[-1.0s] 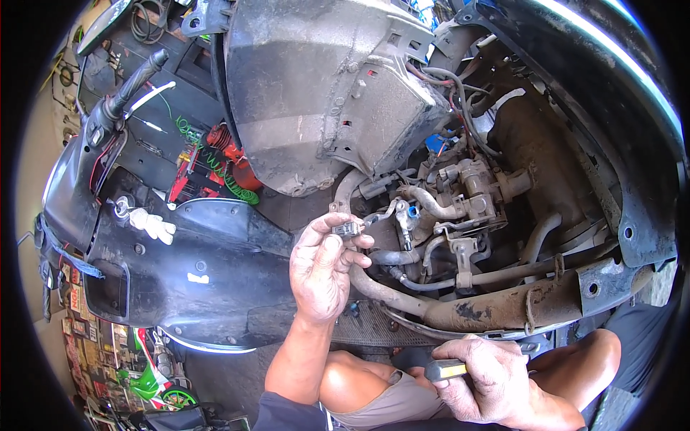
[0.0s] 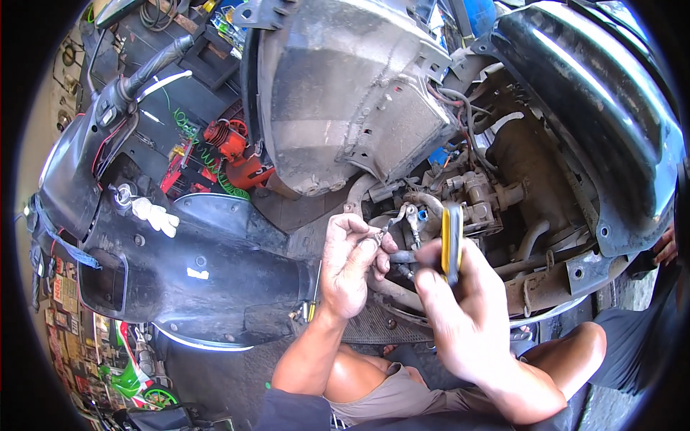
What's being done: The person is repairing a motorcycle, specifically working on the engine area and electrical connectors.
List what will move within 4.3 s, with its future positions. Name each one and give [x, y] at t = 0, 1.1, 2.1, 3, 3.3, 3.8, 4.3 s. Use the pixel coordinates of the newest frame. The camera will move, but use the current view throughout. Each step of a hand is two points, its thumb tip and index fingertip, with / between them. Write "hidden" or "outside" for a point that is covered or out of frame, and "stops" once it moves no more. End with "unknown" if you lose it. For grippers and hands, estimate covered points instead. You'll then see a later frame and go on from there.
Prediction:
yellow and black screwdriver: [451, 248] [411, 215] [379, 332] [383, 334] [381, 334] [387, 333] [417, 337]
small black wired electrical connector: [376, 238] [369, 239] [381, 250] [390, 252] [381, 247] [386, 252] [398, 248]
left hand: [368, 239]/[362, 226] [361, 241]/[355, 227] [382, 261]/[363, 226] [399, 268]/[372, 220] [380, 256]/[364, 218] [393, 268]/[387, 230] [394, 264]/[404, 225]
right hand: [424, 275]/[424, 256] [393, 215]/[394, 236] [369, 342]/[369, 329] [371, 342]/[377, 332] [368, 341]/[372, 331] [373, 339]/[374, 329] [390, 347]/[389, 333]

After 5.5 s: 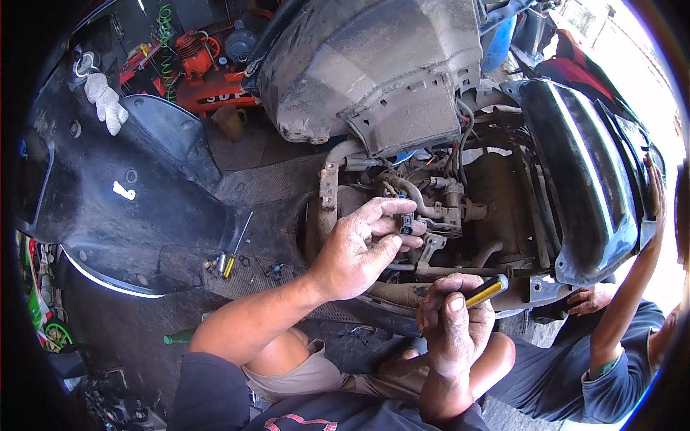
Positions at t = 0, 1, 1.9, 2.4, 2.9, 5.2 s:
yellow and black screwdriver: [478, 296] [473, 304] [459, 307] [453, 305] [447, 304] [260, 239]
small black wired electrical connector: [406, 224] [378, 223] [394, 240] [394, 245] [390, 246] [411, 186]
left hand: [402, 236]/[411, 205] [389, 234]/[391, 202] [400, 246]/[399, 216] [397, 249]/[402, 216] [399, 249]/[401, 218] [234, 210]/[229, 215]
right hand: [457, 297]/[442, 282] [482, 299]/[449, 279] [430, 274]/[450, 267] [429, 270]/[445, 268] [427, 266]/[440, 262] [361, 361]/[360, 350]

